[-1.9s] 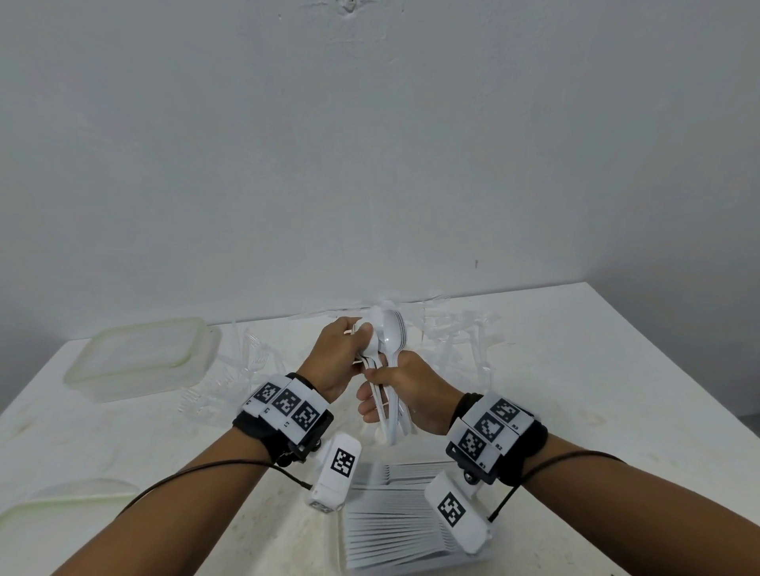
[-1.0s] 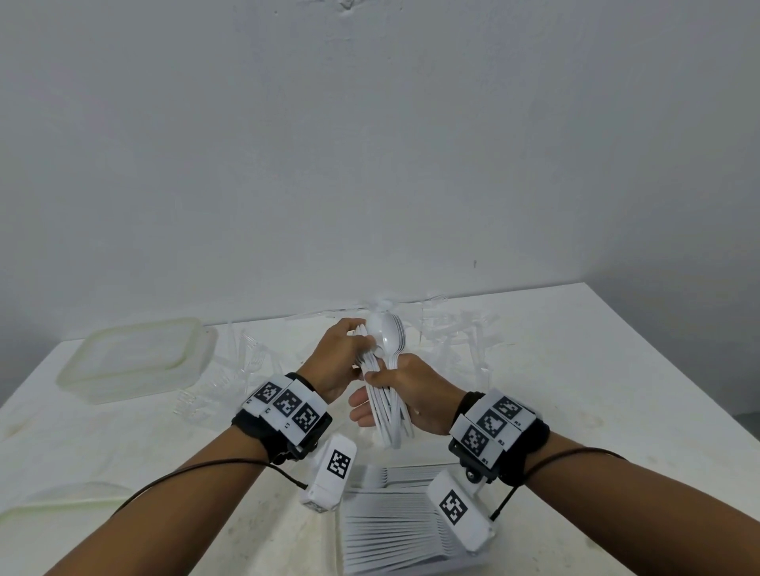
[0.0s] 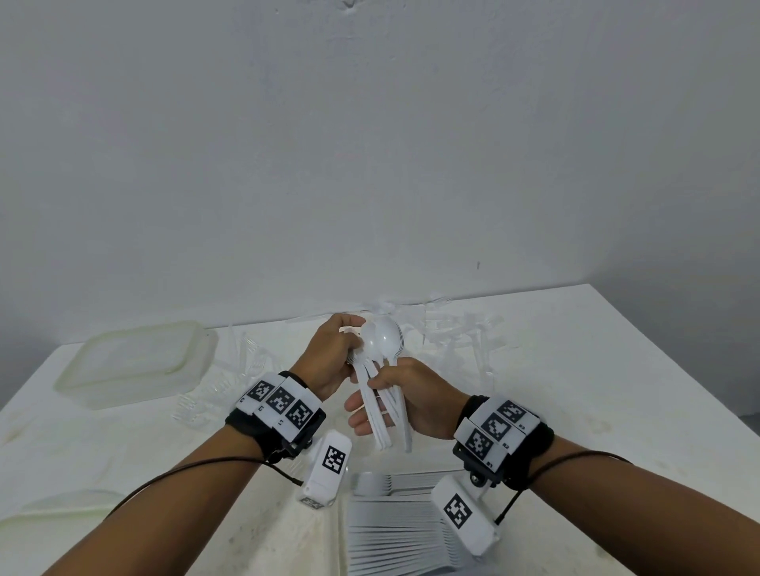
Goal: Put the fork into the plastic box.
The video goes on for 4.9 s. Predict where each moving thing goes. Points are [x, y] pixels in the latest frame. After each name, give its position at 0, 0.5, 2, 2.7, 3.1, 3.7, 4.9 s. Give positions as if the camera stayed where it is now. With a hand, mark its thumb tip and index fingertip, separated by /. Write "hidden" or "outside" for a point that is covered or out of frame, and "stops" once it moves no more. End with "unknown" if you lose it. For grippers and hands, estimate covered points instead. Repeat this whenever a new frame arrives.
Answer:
bunch of white plastic spoons: [380, 375] [374, 378] [418, 350] [403, 344] [391, 391] [396, 419] [412, 478]
left hand: [355, 342]/[365, 327] [361, 345]/[377, 327] [383, 346]/[363, 330] [383, 378]/[400, 381] [370, 436]/[356, 436] [363, 456]/[364, 459] [359, 508]/[391, 477]
right hand: [371, 384]/[352, 383] [365, 391]/[344, 388] [401, 351]/[393, 350] [370, 350]/[369, 357] [424, 395]/[411, 345] [416, 387]/[401, 388] [438, 493]/[430, 461]

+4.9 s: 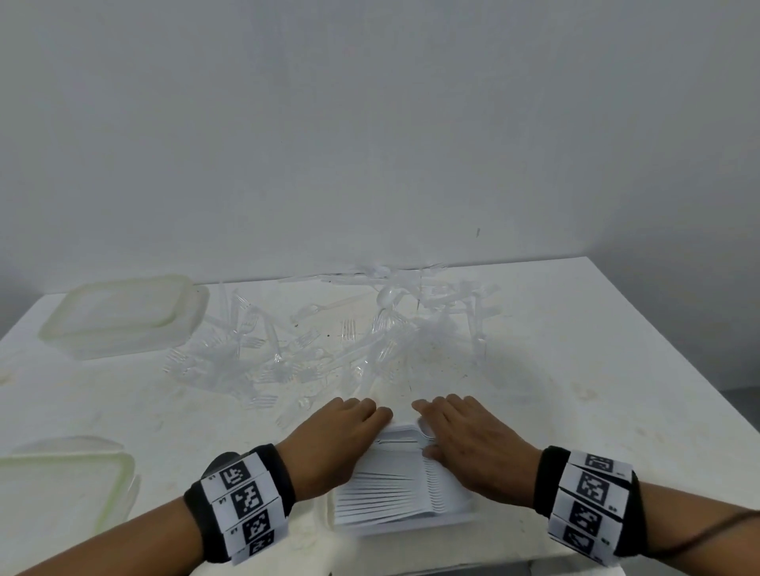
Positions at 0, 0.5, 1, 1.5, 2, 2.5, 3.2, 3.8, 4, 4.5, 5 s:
white plastic spoon: [385, 303] [385, 303] [385, 303] [385, 303] [385, 303] [385, 303] [385, 303] [350, 296] [337, 294] [304, 290] [385, 306]
white plastic spoon: hidden hidden hidden [369, 272] [369, 272] [369, 272] [369, 272] [365, 266] [363, 264] [358, 259] [395, 309]
left hand: [348, 461]/[381, 433] [359, 447]/[385, 422] [348, 438]/[371, 429] [382, 436]/[397, 416] [385, 434]/[398, 419] [386, 425]/[397, 418] [382, 321]/[371, 314] [346, 312]/[337, 313] [330, 305]/[320, 308] [283, 304]/[299, 307] [385, 311]/[387, 311]
right hand: [426, 449]/[420, 420] [429, 440]/[427, 437] [434, 425]/[428, 425] [444, 419]/[445, 423] [435, 424]/[434, 424] [428, 425]/[427, 416] [415, 276]/[413, 279] [352, 264]/[354, 267] [349, 262]/[351, 263] [367, 251]/[355, 259] [397, 308]/[391, 301]

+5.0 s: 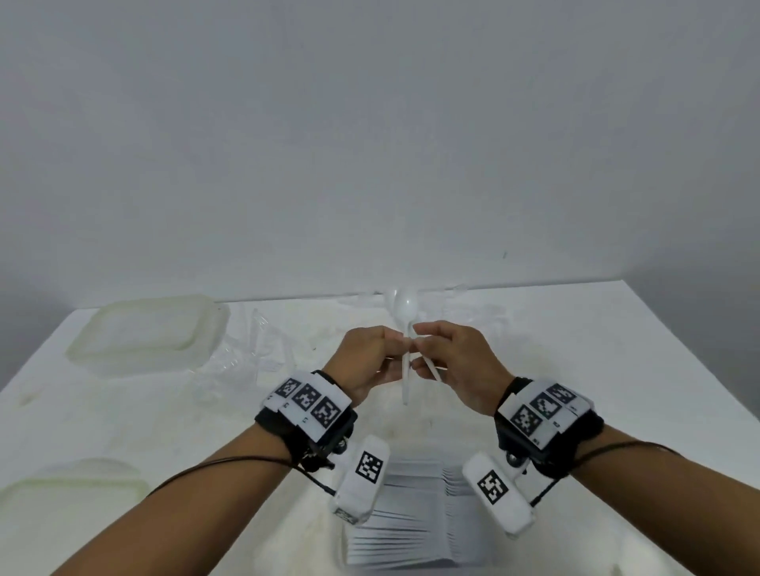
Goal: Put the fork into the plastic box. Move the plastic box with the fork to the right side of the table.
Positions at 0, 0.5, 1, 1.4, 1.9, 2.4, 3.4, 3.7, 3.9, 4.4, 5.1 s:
white plastic spoon: [406, 338] [410, 361] [403, 421] [404, 446] [397, 454] [421, 449] [425, 461] hidden hidden hidden hidden
white plastic spoon: [416, 341] [415, 367] [405, 422] [404, 445] [397, 452] [423, 447] [427, 458] hidden hidden hidden hidden
left hand: [406, 345]/[408, 345] [414, 377]/[412, 378] [395, 366]/[392, 380] [405, 373]/[397, 393] [439, 415]/[432, 397] [392, 445]/[402, 433] [370, 477]/[384, 477] [384, 457]/[396, 457] [387, 463]/[402, 457] [376, 463]/[379, 439] [379, 538]/[351, 451]
right hand: [418, 342]/[412, 333] [424, 385]/[415, 382] [415, 426]/[393, 449] [398, 449]/[387, 480] [439, 418]/[437, 410] [471, 455]/[472, 458] [468, 462]/[472, 460] [453, 462]/[463, 471] [451, 460]/[458, 466] [462, 462]/[461, 439] [483, 542]/[518, 472]

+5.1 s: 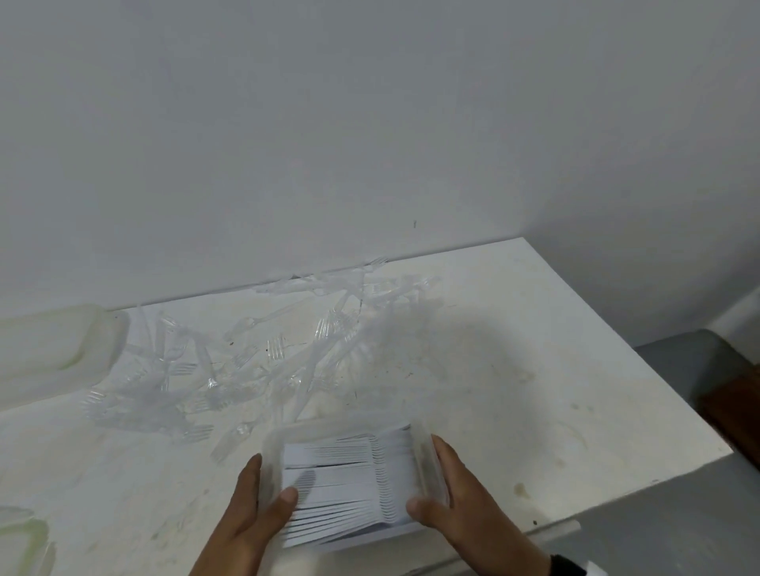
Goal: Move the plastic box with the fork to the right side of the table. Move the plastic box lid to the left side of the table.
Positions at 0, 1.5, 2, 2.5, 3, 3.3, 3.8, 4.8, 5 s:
clear plastic box of white cutlery: [353, 483] [511, 312] stops
green-rimmed plastic lid: [33, 344] [33, 344] [33, 344] [76, 343] [96, 351] [97, 349] [96, 349] [91, 353] [89, 355]
left hand: [285, 513]/[270, 438] [464, 292]/[458, 301] [276, 336]/[281, 326] outside outside outside outside outside outside
right hand: [401, 493]/[433, 423] [561, 270]/[550, 294] [346, 307]/[351, 288] [46, 328]/[73, 314] [69, 339]/[85, 338] [68, 341]/[79, 342] [65, 335]/[86, 333] [55, 312]/[88, 304] [30, 315]/[66, 317]

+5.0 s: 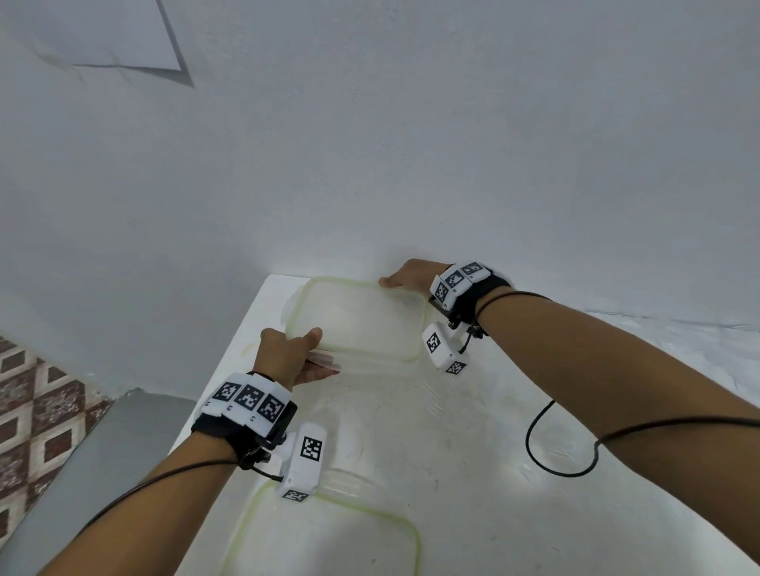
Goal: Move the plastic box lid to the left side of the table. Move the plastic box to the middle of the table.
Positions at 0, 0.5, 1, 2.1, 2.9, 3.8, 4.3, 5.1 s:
green-rimmed plastic lid: [359, 317] [358, 320] [358, 319] [332, 409] [367, 412] stops
empty clear plastic box: [359, 334] [359, 334] [359, 334] [359, 334] [359, 334] [535, 343] outside outside
left hand: [322, 332]/[303, 344] [321, 333]/[306, 348] [320, 333]/[308, 348] [266, 401]/[278, 396] [286, 317]/[283, 312] [516, 337]/[500, 330] outside outside
right hand: [384, 284]/[400, 292] [379, 285]/[407, 281] [376, 284]/[398, 272] [348, 469]/[339, 451] [415, 321]/[424, 301] [672, 370]/[696, 377] outside outside

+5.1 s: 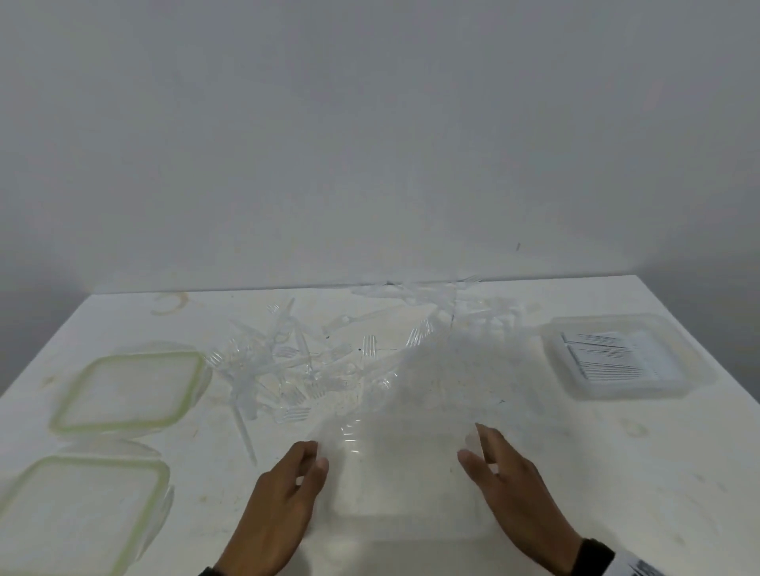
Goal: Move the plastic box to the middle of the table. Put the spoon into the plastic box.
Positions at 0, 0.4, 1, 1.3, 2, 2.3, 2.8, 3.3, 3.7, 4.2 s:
bunch of clear plastic forks: hidden hidden hidden hidden [368, 323] [346, 327] [349, 318] [318, 310] [342, 317] [344, 334]
clear plastic fork: hidden hidden hidden hidden [445, 327] [415, 307] [374, 294] [409, 300] [369, 315] [367, 350]
left hand: [324, 460]/[333, 454] [295, 386]/[302, 385] [427, 344]/[415, 318] [417, 360]/[409, 328] [373, 335]/[369, 328] [351, 335]/[358, 328] [375, 315]/[359, 329] [328, 299]/[326, 304] [352, 309]/[356, 302] [353, 323]/[368, 326]
right hand: [457, 452]/[466, 426] [460, 362]/[482, 364] [438, 370]/[456, 370] [444, 371]/[460, 365] [437, 338]/[449, 344] [422, 323]/[437, 335] [385, 318]/[380, 294] [411, 305]/[411, 308] [382, 324]/[371, 309] [367, 336]/[354, 329]

